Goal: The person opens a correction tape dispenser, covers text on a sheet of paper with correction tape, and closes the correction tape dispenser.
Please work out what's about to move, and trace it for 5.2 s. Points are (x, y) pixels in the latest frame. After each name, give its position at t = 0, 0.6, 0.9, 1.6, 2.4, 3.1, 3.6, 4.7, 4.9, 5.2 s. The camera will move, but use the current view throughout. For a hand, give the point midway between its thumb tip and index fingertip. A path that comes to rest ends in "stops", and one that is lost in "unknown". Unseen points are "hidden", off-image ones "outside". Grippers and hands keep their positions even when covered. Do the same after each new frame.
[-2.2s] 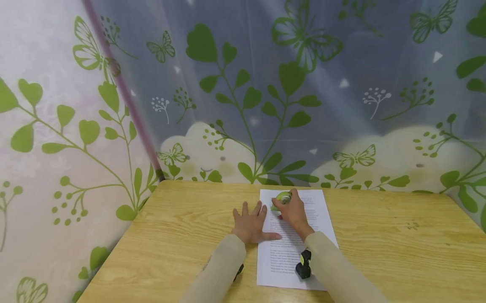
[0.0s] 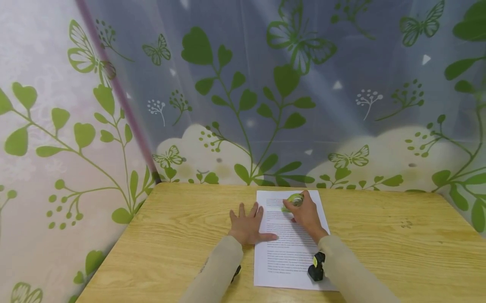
green correction tape dispenser: (294, 201) (300, 201) (302, 201) (307, 202) (312, 201) (319, 201) (323, 202) (334, 201) (331, 199) (305, 194)
right hand: (288, 197) (293, 197) (296, 197) (301, 198) (305, 197) (312, 198) (315, 198) (329, 193) (327, 189) (303, 185)

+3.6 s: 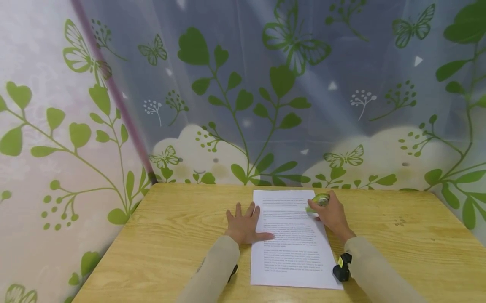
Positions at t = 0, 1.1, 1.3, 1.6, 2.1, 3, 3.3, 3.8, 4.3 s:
green correction tape dispenser: (319, 201) (330, 200) (327, 198) (301, 194) (276, 201) stops
right hand: (311, 197) (325, 192) (323, 189) (299, 185) (270, 195) stops

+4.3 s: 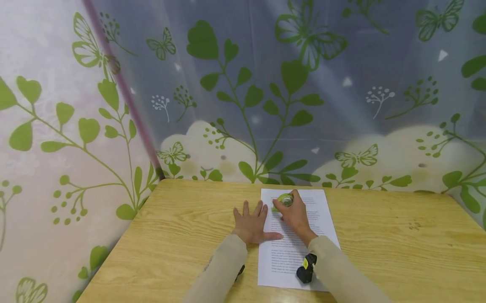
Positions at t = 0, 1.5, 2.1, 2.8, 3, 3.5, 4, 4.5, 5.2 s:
green correction tape dispenser: (283, 201) (294, 202) (298, 202) (304, 203) (306, 203) (310, 203) (315, 203) (320, 203) (324, 203)
right hand: (278, 197) (288, 199) (292, 199) (297, 199) (299, 199) (304, 199) (309, 199) (312, 199) (316, 198)

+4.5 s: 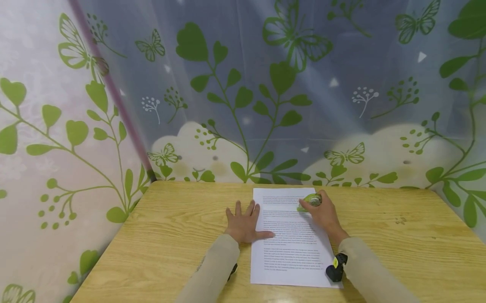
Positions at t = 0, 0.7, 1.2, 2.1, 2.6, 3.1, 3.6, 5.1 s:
green correction tape dispenser: (311, 201) (315, 201) (318, 201) (322, 202) (328, 200) (288, 198) (278, 201) (279, 201)
right hand: (303, 197) (307, 196) (310, 197) (314, 197) (323, 190) (283, 191) (272, 196) (274, 197)

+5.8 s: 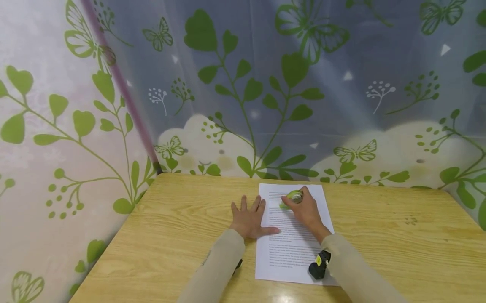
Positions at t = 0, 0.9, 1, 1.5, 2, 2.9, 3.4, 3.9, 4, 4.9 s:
green correction tape dispenser: (292, 199) (300, 199) (302, 199) (305, 199) (309, 200) (316, 201) (320, 200) (324, 200) (325, 200) (331, 201)
right hand: (287, 195) (295, 196) (296, 196) (299, 196) (303, 196) (310, 196) (312, 196) (317, 196) (318, 195) (324, 197)

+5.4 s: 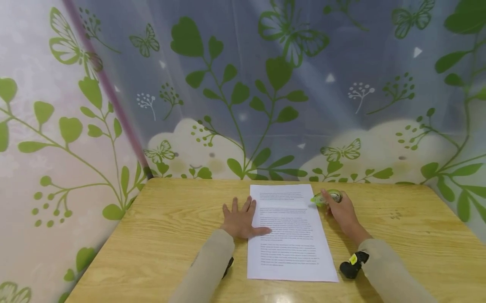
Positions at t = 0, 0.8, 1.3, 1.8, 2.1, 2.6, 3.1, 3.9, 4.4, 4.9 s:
green correction tape dispenser: (326, 198) (312, 196) (303, 202) (298, 212) (299, 215) (297, 217) (298, 215) (297, 217) (296, 221) (293, 222)
left hand: (262, 211) (259, 200) (272, 207) (285, 219) (288, 222) (289, 224) (287, 224) (278, 224) (277, 222) (275, 221)
right hand: (323, 191) (311, 186) (303, 195) (300, 205) (300, 208) (298, 209) (299, 208) (299, 211) stops

